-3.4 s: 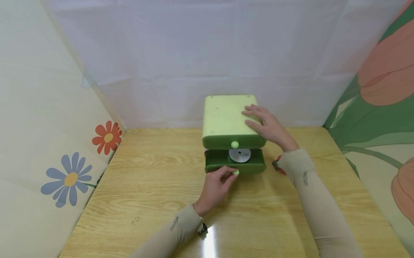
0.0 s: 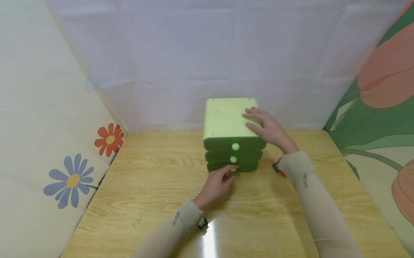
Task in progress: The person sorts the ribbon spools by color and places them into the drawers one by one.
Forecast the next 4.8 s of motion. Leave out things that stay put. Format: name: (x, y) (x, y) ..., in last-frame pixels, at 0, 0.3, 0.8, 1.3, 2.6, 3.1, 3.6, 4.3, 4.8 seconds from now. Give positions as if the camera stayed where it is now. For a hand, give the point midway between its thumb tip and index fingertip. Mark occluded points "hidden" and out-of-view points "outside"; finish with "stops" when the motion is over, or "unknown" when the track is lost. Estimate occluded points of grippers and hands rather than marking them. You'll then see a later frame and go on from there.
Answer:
green bottom drawer with round knob: (235, 167) (235, 167) (235, 167) (235, 168) (234, 173) (234, 175) (235, 177) (235, 182) (236, 185)
left hand: (230, 173) (228, 172) (228, 171) (229, 173) (229, 182) (230, 187) (230, 192) (232, 204) (233, 209)

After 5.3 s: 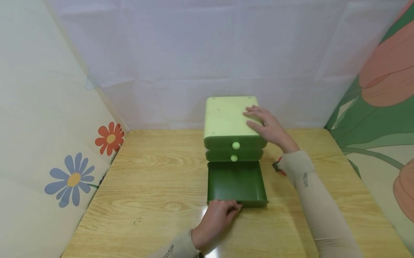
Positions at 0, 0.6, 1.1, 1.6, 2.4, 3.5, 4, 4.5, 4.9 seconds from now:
red ribbon spool: (281, 165) (281, 165) (281, 165) (288, 166) (284, 159) (270, 170) (254, 179) (245, 182) (235, 184)
right hand: (238, 117) (259, 120) (276, 155) (277, 164) (274, 157) (263, 169) (246, 177) (235, 182) (233, 181)

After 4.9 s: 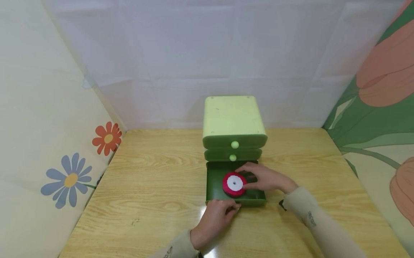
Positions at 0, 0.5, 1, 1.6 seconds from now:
right hand: (232, 181) (232, 178) (245, 146) (243, 112)

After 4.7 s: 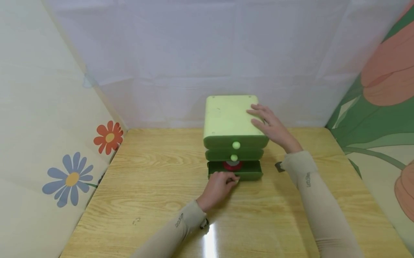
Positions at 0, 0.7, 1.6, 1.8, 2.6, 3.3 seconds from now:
left hand: (231, 181) (230, 173) (230, 170) stops

